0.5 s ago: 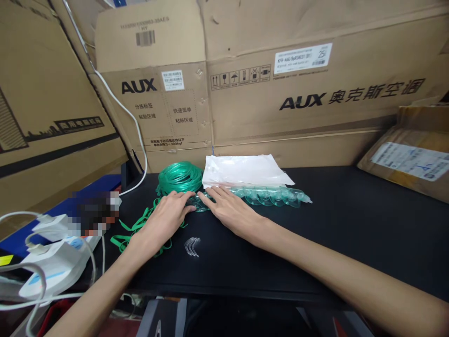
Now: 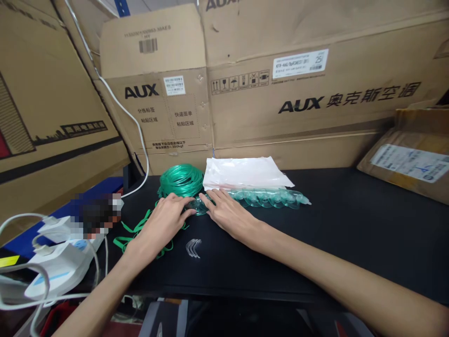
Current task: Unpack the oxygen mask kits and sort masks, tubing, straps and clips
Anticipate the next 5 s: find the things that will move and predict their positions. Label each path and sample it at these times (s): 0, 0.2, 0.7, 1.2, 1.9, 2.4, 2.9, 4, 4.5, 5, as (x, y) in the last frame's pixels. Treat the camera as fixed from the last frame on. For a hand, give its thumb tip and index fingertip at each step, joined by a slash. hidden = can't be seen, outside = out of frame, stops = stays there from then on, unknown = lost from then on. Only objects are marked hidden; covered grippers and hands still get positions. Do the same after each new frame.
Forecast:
clear green oxygen mask: (199, 205) (197, 205) (179, 195) (246, 246) (257, 246) (255, 239) (258, 232) (256, 239) (261, 238) (264, 229)
curved metal nose clip: hidden hidden hidden hidden (195, 248) (223, 239) hidden hidden hidden hidden
left hand: (194, 210)/(194, 200) (193, 210)/(192, 202) (173, 199)/(174, 190) (203, 241)/(202, 235) (204, 230)/(202, 239) (219, 235)/(226, 229) (224, 234)/(226, 241) (238, 238)/(244, 230) (242, 239)/(251, 225) (244, 219)/(248, 209)
right hand: (214, 210)/(201, 194) (213, 209)/(200, 194) (201, 209)/(195, 185) (240, 240)/(234, 224) (259, 250)/(249, 229) (262, 244)/(254, 221) (253, 232)/(252, 220) (248, 231)/(246, 223) (250, 228)/(244, 227) (255, 218)/(243, 213)

